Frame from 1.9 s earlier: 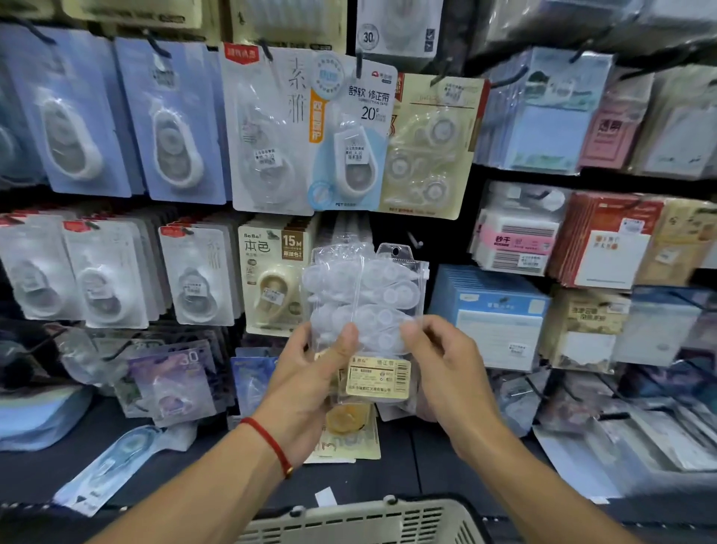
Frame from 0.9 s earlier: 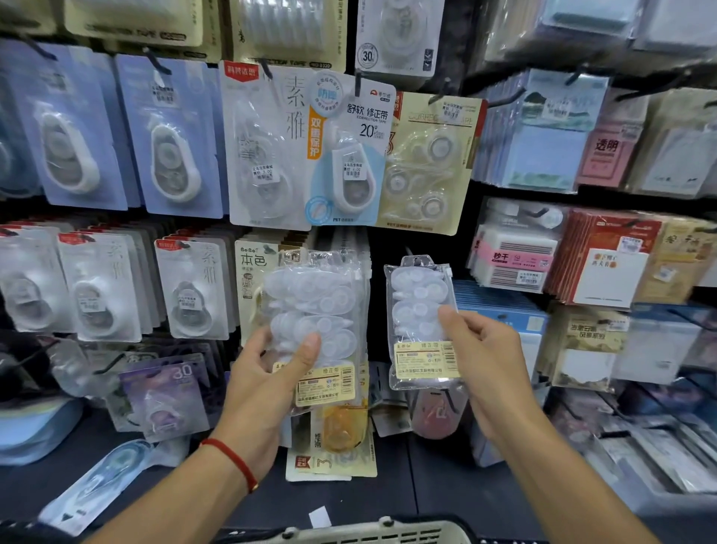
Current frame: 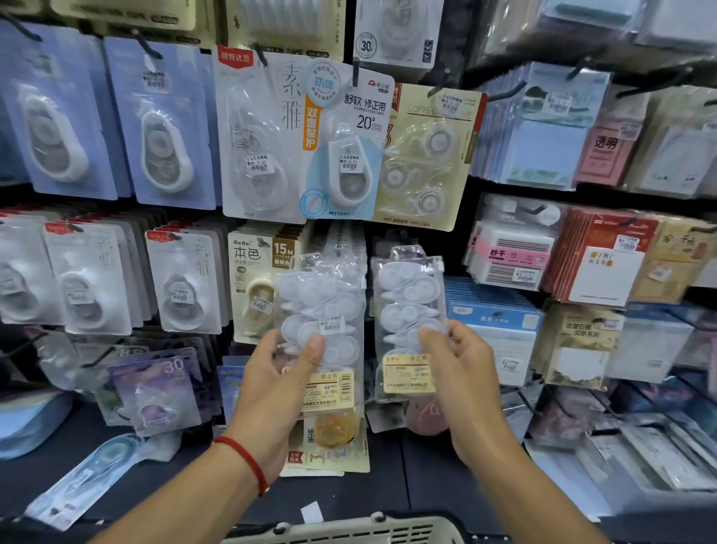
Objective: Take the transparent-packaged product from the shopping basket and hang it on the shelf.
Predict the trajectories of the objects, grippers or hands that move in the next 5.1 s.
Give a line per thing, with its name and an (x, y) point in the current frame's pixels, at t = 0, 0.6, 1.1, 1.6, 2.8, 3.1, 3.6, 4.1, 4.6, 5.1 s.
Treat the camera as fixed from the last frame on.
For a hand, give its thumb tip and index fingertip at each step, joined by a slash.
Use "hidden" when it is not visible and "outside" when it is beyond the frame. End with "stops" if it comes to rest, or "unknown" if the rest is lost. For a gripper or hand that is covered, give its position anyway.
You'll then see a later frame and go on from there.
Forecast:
clear correction tape pack: (409, 325) (415, 322) (393, 258) hidden hidden hidden hidden hidden hidden hidden
clear correction tape pack: (332, 334) (324, 334) (364, 358) (416, 323) hidden hidden hidden hidden hidden hidden
clear correction tape pack: hidden hidden (320, 331) (330, 334) (411, 324) (396, 284) (388, 256) (375, 375) stops
left hand: (324, 335)/(314, 324) (319, 329)/(307, 316) (356, 357)/(344, 341) (334, 352)/(332, 333) (376, 402)/(383, 331) (332, 370)/(361, 310) (314, 387)/(350, 340) outside outside outside
right hand: (419, 327)/(419, 346) (430, 318)/(416, 326) (376, 351)/(373, 365) (433, 305)/(419, 321) (440, 307)/(439, 305) (393, 342)/(392, 305) (389, 325)/(377, 280) outside outside outside

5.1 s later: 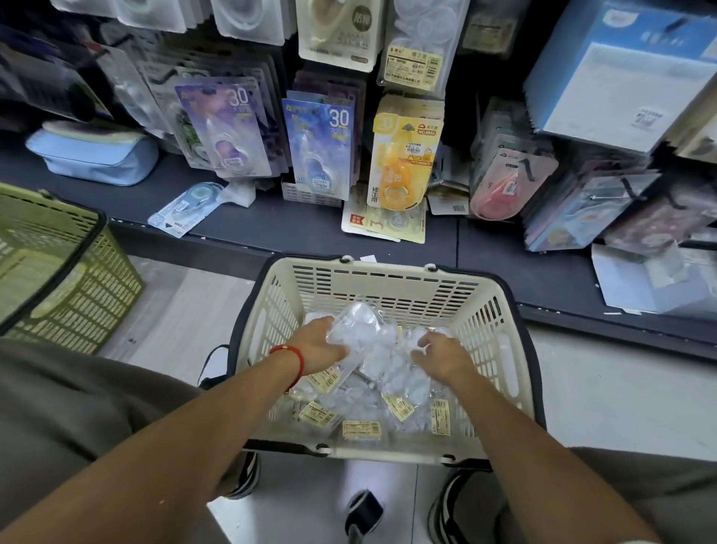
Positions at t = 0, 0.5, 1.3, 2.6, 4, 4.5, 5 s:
clear correction tape pack: hidden hidden (385, 342) (402, 293) outside outside hidden
clear correction tape pack: hidden (388, 347) (333, 334) hidden (415, 58) (439, 69) outside
clear correction tape pack: (350, 342) (322, 336) hidden hidden outside outside (399, 21)
left hand: (348, 347)/(335, 318) (321, 320)/(310, 312) (335, 344)/(325, 323) (400, 280)/(393, 273) (424, 11)/(399, 17) (436, 21)/(409, 29) (419, 53)/(401, 26)
right hand: (412, 346)/(420, 342) (413, 355)/(409, 335) (393, 315)/(395, 321) (408, 267)/(396, 212) outside (450, 45)/(435, 67) outside/(541, 6)

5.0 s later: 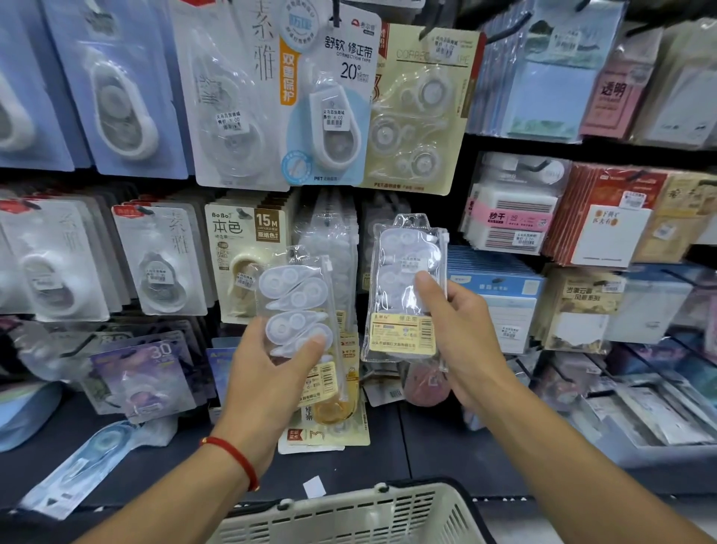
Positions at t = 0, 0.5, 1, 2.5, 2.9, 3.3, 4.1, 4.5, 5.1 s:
clear correction tape pack: (406, 292) (393, 258) hidden hidden hidden hidden hidden hidden hidden
clear correction tape pack: (300, 331) (316, 327) (405, 286) (385, 237) stops
left hand: (323, 334)/(305, 314) (324, 343)/(308, 311) (360, 374)/(363, 317) (291, 421)/(298, 363) outside outside outside outside outside
right hand: (418, 271)/(404, 299) (384, 309)/(390, 297) (418, 289)/(417, 314) (387, 345)/(375, 326) outside outside outside outside outside

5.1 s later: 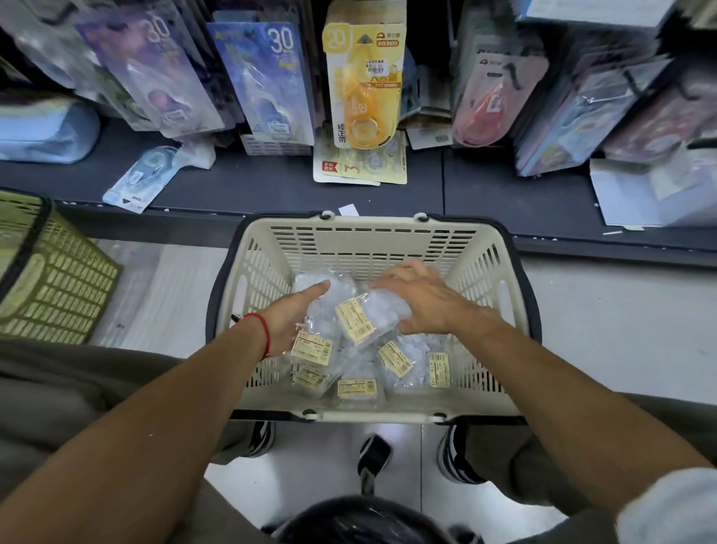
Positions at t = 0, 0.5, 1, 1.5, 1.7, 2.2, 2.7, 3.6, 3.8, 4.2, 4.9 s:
clear correction tape pack: (428, 370) (428, 370) (428, 370) (409, 373) (433, 368) (521, 117) outside outside outside outside hidden
clear correction tape pack: (406, 353) (405, 349) (382, 326) (330, 307) (333, 297) (395, 151) outside outside outside outside outside
clear correction tape pack: (372, 314) (319, 316) (346, 303) hidden hidden hidden hidden hidden hidden hidden hidden
clear correction tape pack: (319, 323) (306, 350) (330, 343) hidden hidden hidden hidden hidden hidden hidden hidden
left hand: (333, 286)/(332, 308) (316, 328)/(311, 310) (352, 308)/(343, 298) (336, 321)/(319, 297) (333, 309)/(328, 286) (392, 176)/(363, 152) outside outside outside outside outside
right hand: (392, 332)/(370, 281) (411, 356)/(417, 308) (394, 311)/(382, 293) (405, 372)/(405, 343) (418, 362)/(419, 344) (488, 128)/(480, 124) outside outside outside outside outside

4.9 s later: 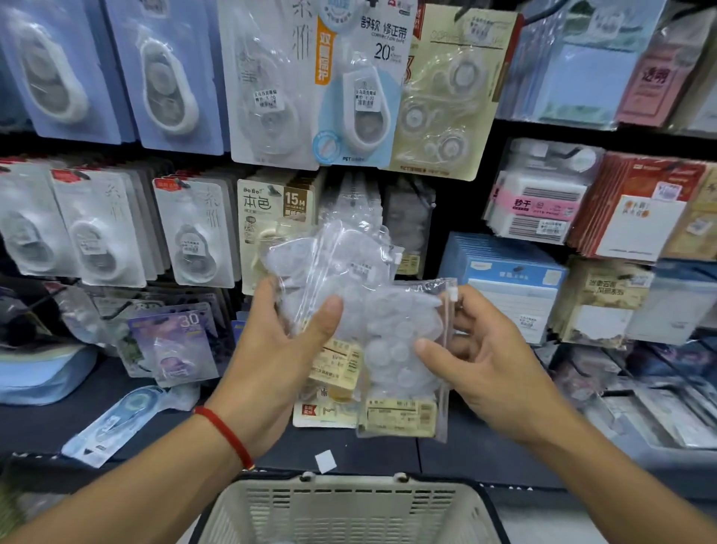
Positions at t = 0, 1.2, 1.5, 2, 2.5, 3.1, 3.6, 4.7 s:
clear correction tape pack: (403, 359) (416, 276) (416, 270) (418, 234) (418, 234) hidden hidden hidden
clear correction tape pack: (345, 301) (325, 304) (316, 298) (337, 308) (379, 328) (432, 276) (417, 225) hidden
clear correction tape pack: hidden hidden hidden hidden (342, 313) (339, 311) (361, 317) (415, 256)
clear correction tape pack: hidden (275, 283) (267, 275) (281, 276) (304, 295) (289, 287) (301, 295) (324, 310)
left hand: (342, 304)/(305, 260) (332, 310)/(291, 269) (324, 302)/(282, 265) (332, 306)/(299, 270) (337, 298)/(326, 277) (320, 292)/(300, 270) (342, 302)/(318, 271) (333, 321)/(320, 277)
right hand: (417, 343)/(420, 321) (440, 211)/(437, 211) (443, 207)/(438, 207) (456, 220)/(450, 210) (403, 278)/(395, 293) (445, 218)/(445, 250) (374, 309)/(376, 317) (448, 276)/(451, 253)

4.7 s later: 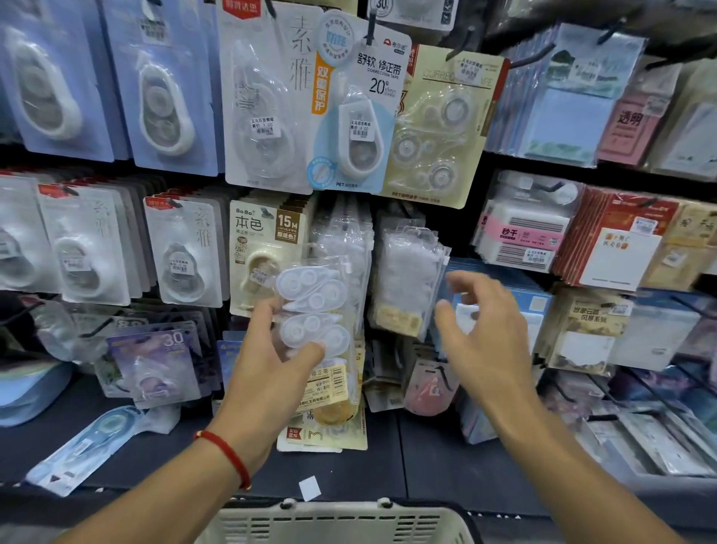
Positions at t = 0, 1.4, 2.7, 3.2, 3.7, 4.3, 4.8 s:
clear correction tape pack: (314, 334) (401, 239) hidden hidden hidden (396, 246) (396, 246)
bunch of clear correction tape packs: hidden hidden outside outside outside outside (335, 390)
clear correction tape pack: hidden hidden outside outside outside outside (422, 512)
left hand: (323, 345)/(311, 301) (333, 358)/(359, 292) outside outside outside outside/(281, 538) (323, 389)/(339, 370)
right hand: (438, 301)/(441, 279) (391, 305)/(386, 250) outside outside outside (432, 499)/(397, 490) (395, 385)/(413, 342)

